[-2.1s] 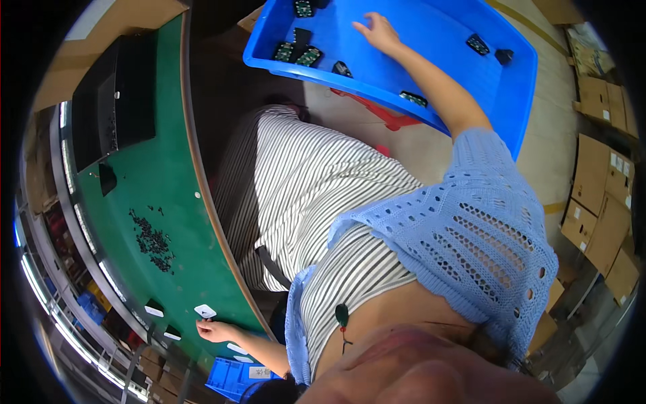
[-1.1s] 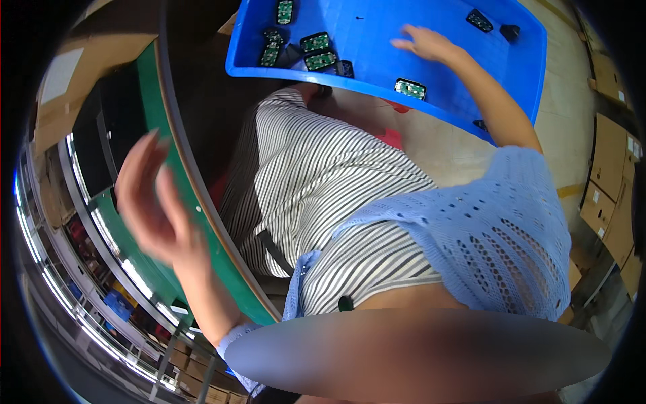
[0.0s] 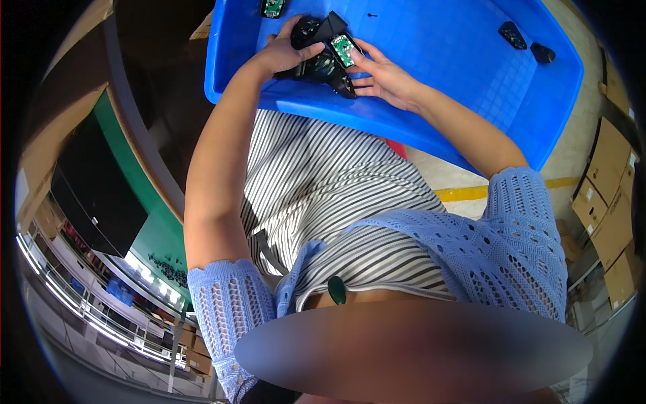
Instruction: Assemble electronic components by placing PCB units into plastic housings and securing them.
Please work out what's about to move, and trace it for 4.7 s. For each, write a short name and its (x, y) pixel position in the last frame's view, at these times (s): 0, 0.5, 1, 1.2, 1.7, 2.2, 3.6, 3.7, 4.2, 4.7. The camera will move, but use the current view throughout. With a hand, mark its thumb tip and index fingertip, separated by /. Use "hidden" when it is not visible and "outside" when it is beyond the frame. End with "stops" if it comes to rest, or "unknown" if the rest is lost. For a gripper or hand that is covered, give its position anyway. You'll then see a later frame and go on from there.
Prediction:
bunch of black housings with circuit boards: (325, 55) (343, 54) (354, 31) (206, 156) (153, 199) (148, 199) (159, 173) stops
black housing with green circuit board: (273, 7) (273, 7) (273, 7) (273, 7) (273, 7) (273, 7) outside (339, 5) (148, 199) hidden
black plastic housing: hidden hidden outside outside outside outside outside outside (131, 211) hidden
black plastic housing: hidden hidden hidden hidden hidden hidden (330, 11) (328, 38) (191, 233) (186, 234)
left hand: (328, 50)/(300, 13) (362, 43)/(323, 22) (362, 68)/(293, 12) (241, 184)/(159, 170) (152, 184)/(144, 177) (155, 189)/(138, 194) (342, 3)/outside (332, 15)/outside (192, 224)/(177, 227) (178, 235)/(160, 255)
right hand: (349, 48)/(353, 43) (369, 39)/(365, 34) (379, 51)/(384, 6) (240, 177)/(205, 106) (156, 185)/(129, 166) (161, 178)/(129, 181) outside outside (164, 212)/(136, 216) outside

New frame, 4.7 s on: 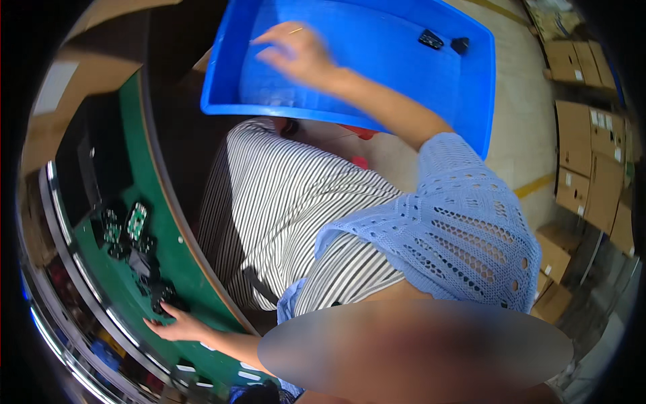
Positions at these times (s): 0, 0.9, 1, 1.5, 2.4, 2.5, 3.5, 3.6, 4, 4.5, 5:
pair of black housings with circuit boards: (445, 42) (446, 61) (448, 60) (365, 45) (171, 273) (180, 283) stops
black plastic housing: hidden (442, 143) (442, 143) (442, 143) hidden hidden (418, 141) (403, 113) (346, 42) (321, 44) (275, 52)
left hand: (159, 299)/(144, 317) (151, 319)/(139, 323) (155, 307)/(143, 310) (259, 150)/(233, 134) (183, 255)/(155, 271) (183, 266)/(159, 283) (185, 286)/(170, 288) (190, 284)/(177, 283) (200, 289)/(193, 275) (231, 313)/(220, 300) (291, 273)/(286, 268)
right hand: (261, 56)/(259, 42) (441, 47)/(458, 43) (442, 47)/(455, 41) (355, 43)/(358, 30) (176, 238)/(158, 243) (228, 110)/(220, 96) (411, 137)/(403, 133) (397, 108)/(389, 103) (337, 48)/(337, 43) (351, 44)/(355, 38) (261, 34)/(264, 30)

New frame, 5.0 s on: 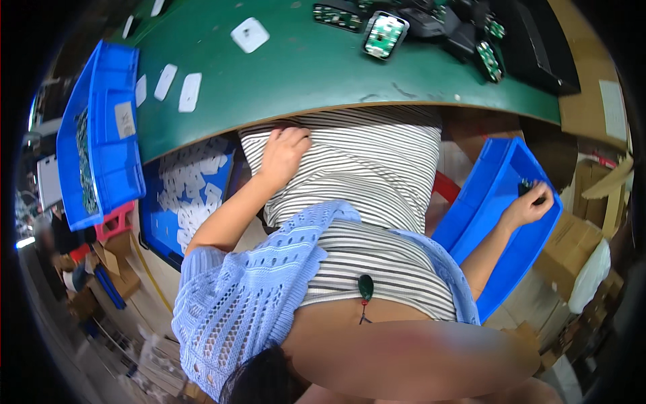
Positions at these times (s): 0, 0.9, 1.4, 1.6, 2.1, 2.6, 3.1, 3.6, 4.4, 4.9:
white plastic cover plate: (249, 35) (271, 31) (274, 48) (270, 57) (278, 62) hidden hidden hidden hidden hidden
white plastic cover plate: (190, 92) (190, 92) (190, 92) (190, 92) (190, 92) (190, 92) (190, 92) (190, 92) (195, 91) (238, 54)
black wedge-shaped housing: hidden hidden (321, 13) (329, 56) (339, 41) (283, 60) (285, 60) hidden hidden hidden
small black plastic pin: (273, 77) (273, 77) (273, 77) (273, 77) (273, 77) (273, 77) (273, 77) (273, 77) (293, 73) (291, 34)
left hand: (301, 146)/(308, 140) (293, 32)/(260, 10) (268, 60)/(269, 20) (268, 70)/(265, 34) (276, 72)/(278, 40) (249, 78)/(268, 48) (254, 86)/(272, 54) outside (206, 98)/(184, 89) (240, 65)/(244, 40)
right hand: (539, 182)/(539, 181) outside (331, 22)/outside (340, 85)/(326, 56) (343, 47)/(346, 25) (298, 67)/(281, 48) (301, 72)/(280, 55) (322, 31)/(317, 12) (295, 85)/(302, 67) (306, 35)/(295, 30)

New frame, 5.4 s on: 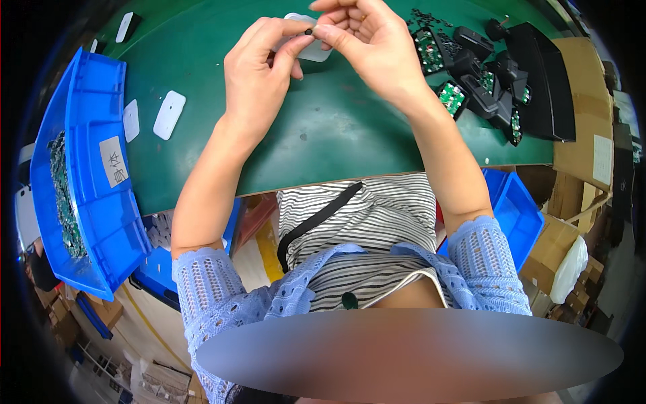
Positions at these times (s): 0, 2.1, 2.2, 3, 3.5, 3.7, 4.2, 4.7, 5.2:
white plastic cover plate: (306, 38) (275, 64) (274, 65) (316, 107) (324, 113) (318, 121) hidden hidden hidden
black wedge-shaped housing: (428, 50) hidden hidden (384, 82) (361, 86) (325, 106) (322, 112) (322, 109) hidden
small black plastic pin: (309, 31) (273, 58) (272, 59) (315, 104) (330, 111) hidden hidden hidden hidden
left hand: (308, 39)/(309, 29) (263, 38)/(265, 36) (261, 39)/(262, 38) (303, 121)/(313, 78) (311, 121)/(315, 81) (288, 115)/(306, 82) (277, 128)/(312, 100) (287, 129)/(313, 96) outside
right hand: (319, 28)/(317, 10) (376, 20)/outside (396, 15)/outside (386, 88)/(387, 64) (375, 100)/(374, 72) (342, 118)/(335, 94) (344, 132)/(322, 111) (339, 115)/(319, 100) (355, 53)/(350, 40)

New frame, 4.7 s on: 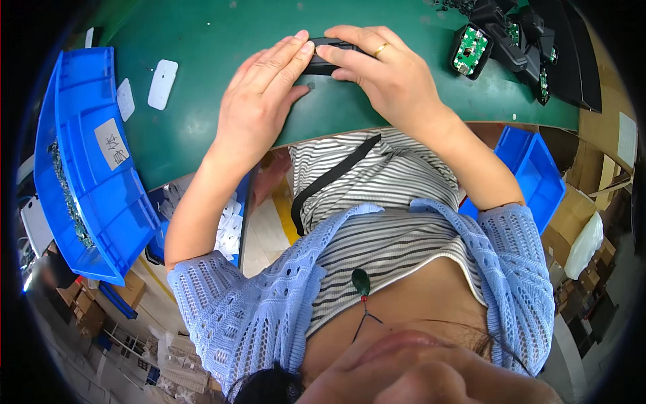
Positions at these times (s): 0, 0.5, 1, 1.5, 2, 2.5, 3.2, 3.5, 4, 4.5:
white plastic cover plate: (163, 84) hidden hidden hidden outside outside outside outside outside outside
small black plastic pin: hidden hidden hidden hidden hidden hidden outside (335, 39) (329, 21) (323, 2)
left hand: (292, 82)/(317, 44) outside (197, 6)/outside (167, 57)/(162, 54) outside outside outside outside outside (315, 5)/outside
right hand: (348, 63)/(325, 48) outside outside outside outside outside outside outside (338, 45)/(344, 36) (333, 0)/outside

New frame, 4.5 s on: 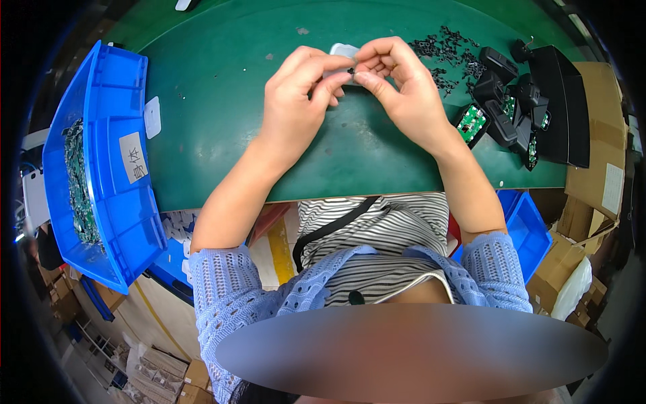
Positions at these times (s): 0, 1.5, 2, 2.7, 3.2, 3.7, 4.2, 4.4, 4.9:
white plastic cover plate: (344, 56) (355, 66) (279, 76) (281, 76) (323, 127) hidden hidden hidden hidden
black wedge-shaped housing: (470, 123) (470, 123) (452, 111) (429, 98) (379, 129) (312, 134) (317, 129) stops
small black plastic pin: (350, 71) (349, 67) (281, 70) (278, 77) (325, 124) hidden hidden hidden hidden
left hand: (343, 72)/(352, 63) (342, 67)/(341, 67) (272, 47)/(278, 47) (285, 87)/(273, 58) (313, 139)/(315, 111) (283, 130)/(303, 102) (285, 146)/(311, 114) (292, 147)/(307, 113) (287, 146)/(301, 108)
right hand: (359, 70)/(360, 56) (352, 71)/(363, 52) (442, 88)/(431, 64) (435, 100)/(429, 83) (405, 139)/(397, 120) (343, 139)/(325, 124) (357, 138)/(323, 129) (352, 134)/(316, 128) (339, 126)/(310, 115)

